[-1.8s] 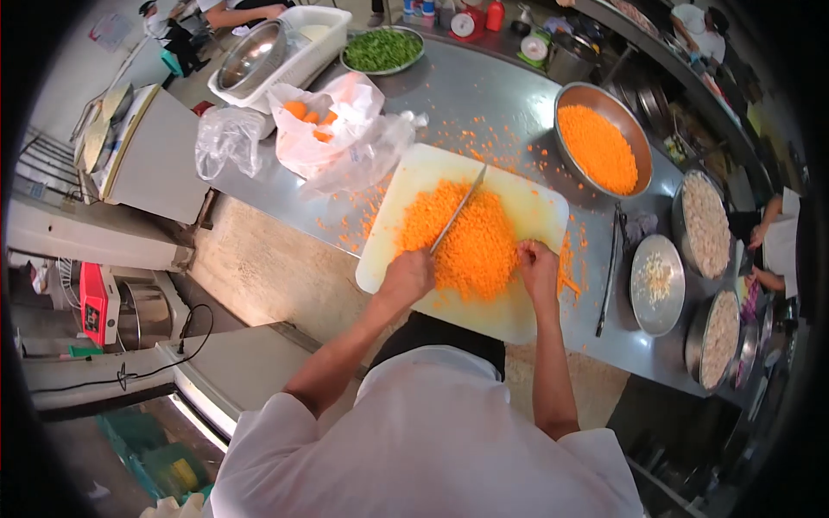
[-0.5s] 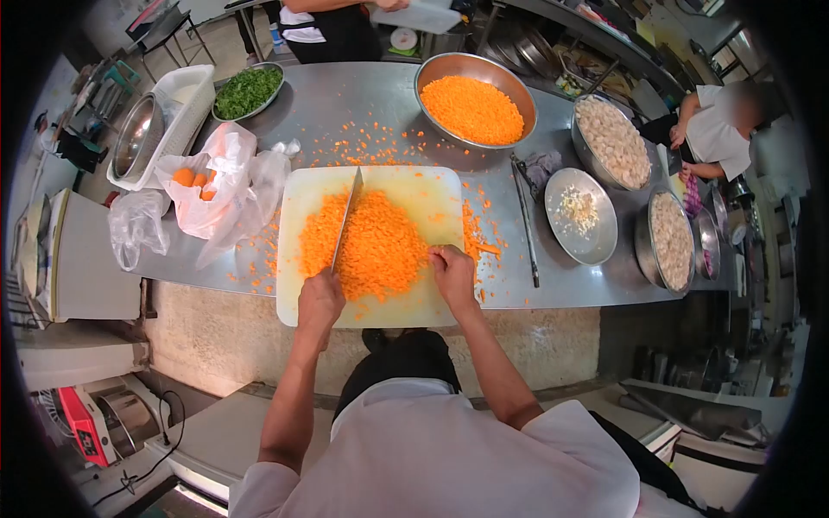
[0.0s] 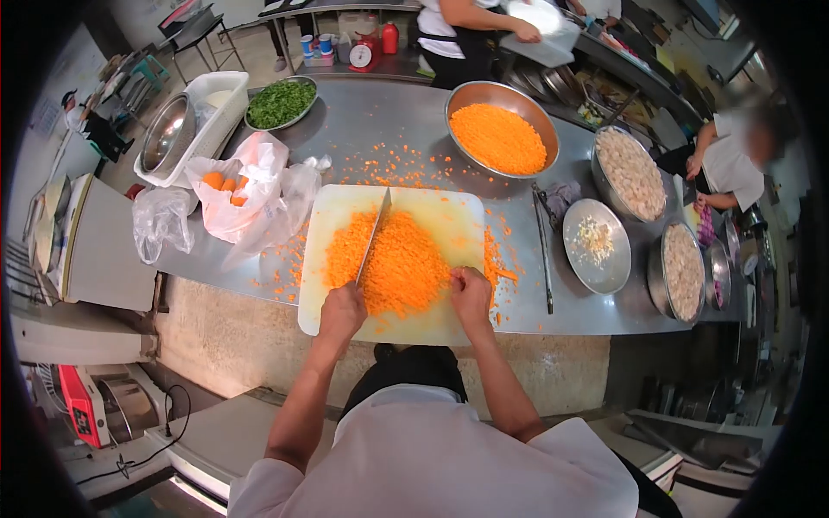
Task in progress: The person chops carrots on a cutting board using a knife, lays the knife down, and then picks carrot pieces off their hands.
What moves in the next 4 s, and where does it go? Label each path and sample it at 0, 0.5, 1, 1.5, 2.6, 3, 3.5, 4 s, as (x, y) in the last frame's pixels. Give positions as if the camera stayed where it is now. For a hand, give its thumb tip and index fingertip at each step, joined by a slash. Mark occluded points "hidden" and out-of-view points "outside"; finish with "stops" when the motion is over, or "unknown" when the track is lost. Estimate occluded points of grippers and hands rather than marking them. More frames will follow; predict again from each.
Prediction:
cleaver with wooden handle: (372, 240) (367, 238) (367, 236) (369, 233) (369, 236) (358, 228) (343, 252) (302, 236)
left hand: (360, 289)/(356, 294) (360, 288)/(354, 295) (358, 287)/(352, 295) (359, 287)/(352, 295) (357, 286)/(351, 294) (362, 292)/(364, 296) (359, 295)/(355, 302) (341, 258)/(331, 256)
right hand: (458, 276)/(456, 271) (455, 275)/(455, 273) (450, 274)/(446, 263) (462, 272)/(461, 265) (456, 266)/(459, 262) (335, 282)/(331, 273) (288, 383)/(269, 375) (279, 386)/(264, 384)

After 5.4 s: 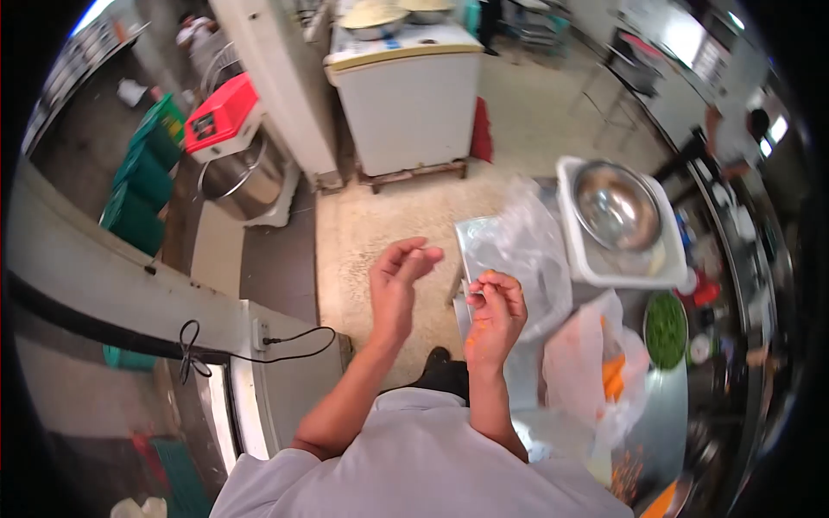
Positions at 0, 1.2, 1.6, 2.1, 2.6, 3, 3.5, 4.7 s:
left hand: (419, 248)/(425, 238) (319, 137)/(325, 133) (276, 128)/(279, 125) (253, 134)/(255, 130) (257, 168)/(258, 165) (262, 160)/(265, 159) (242, 153)/(243, 159) (227, 170)/(229, 179)
right hand: (491, 280)/(491, 274) (349, 131)/(347, 126) (324, 106)/(323, 101) (274, 103)/(271, 100) (257, 151)/(254, 150) (257, 143)/(255, 142) (209, 138)/(208, 136) (192, 176)/(189, 176)

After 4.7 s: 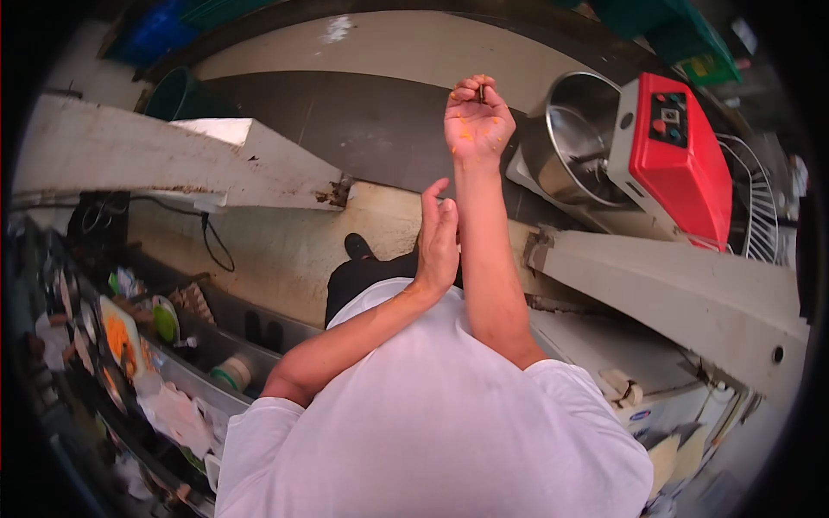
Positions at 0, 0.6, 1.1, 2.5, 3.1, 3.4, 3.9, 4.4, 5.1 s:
left hand: (448, 197)/(451, 182) (380, 189)/(386, 178) (354, 334)/(358, 331) (267, 372)/(267, 367) (192, 375)/(192, 370) (167, 364)/(168, 360) (138, 342)/(138, 339) (107, 318)/(106, 315) (94, 324)/(93, 322)
right hand: (490, 86)/(493, 79) (494, 148)/(490, 138) (405, 274)/(400, 269) (268, 320)/(263, 319) (190, 346)/(188, 345) (162, 331)/(160, 331) (135, 313)/(134, 313) (102, 297)/(101, 297) (90, 306)/(89, 306)

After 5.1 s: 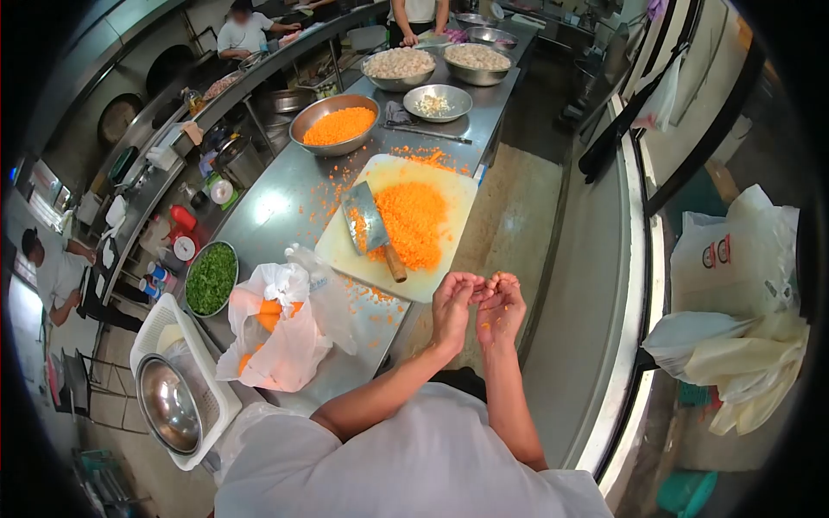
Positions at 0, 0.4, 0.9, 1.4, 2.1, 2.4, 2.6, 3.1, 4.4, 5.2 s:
left hand: (471, 277)/(475, 276) (479, 282)/(483, 280) (488, 293)/(492, 290) (536, 290)/(539, 287) (550, 283)/(553, 280) (539, 271)/(542, 268) (529, 252)/(532, 249) (498, 202)/(499, 199) (526, 210)/(527, 207) (548, 285)/(551, 281)
right hand: (504, 279)/(505, 274) (510, 283)/(511, 278) (517, 297)/(518, 293) (557, 292)/(557, 289) unknown

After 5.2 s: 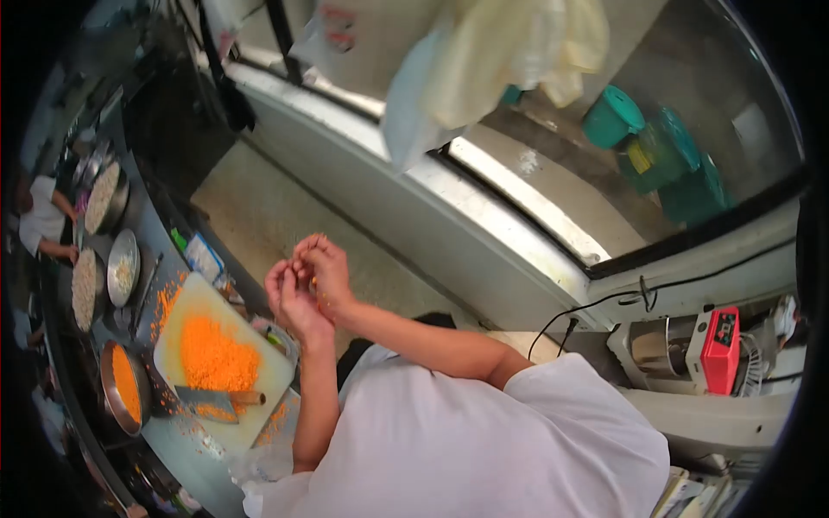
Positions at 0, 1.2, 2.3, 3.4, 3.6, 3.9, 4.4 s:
left hand: (287, 267)/(285, 260) (575, 289)/(585, 287) (678, 387)/(679, 387) (701, 352)/(702, 351) (706, 340)/(708, 339) (708, 329)/(710, 329) (700, 335)/(702, 333)
right hand: (305, 251)/(300, 248) (598, 302)/(602, 304) (682, 401)/(685, 400) (701, 362)/(703, 360) (706, 348)/(707, 347) (710, 336)/(711, 334) (705, 337)/(706, 335)

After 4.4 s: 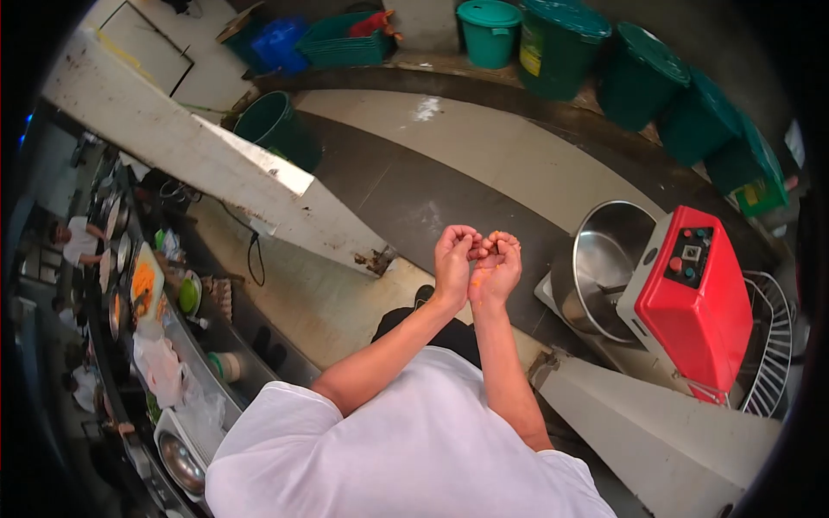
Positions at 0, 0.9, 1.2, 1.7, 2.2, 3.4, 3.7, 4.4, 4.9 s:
left hand: (469, 231)/(475, 229) (323, 281)/(324, 281) (260, 326)/(262, 325) (211, 339)/(211, 337) (182, 320)/(182, 316) (150, 297)/(149, 295) (139, 285)/(138, 283) (131, 246)/(130, 245) (120, 258)/(119, 257)
right hand: (504, 238)/(504, 234) (350, 277)/(346, 273) (277, 317)/(273, 314) (220, 324)/(218, 323) (188, 301)/(184, 301) (151, 285)/(149, 284) (139, 273)/(138, 272) (131, 235)/(130, 233) unknown

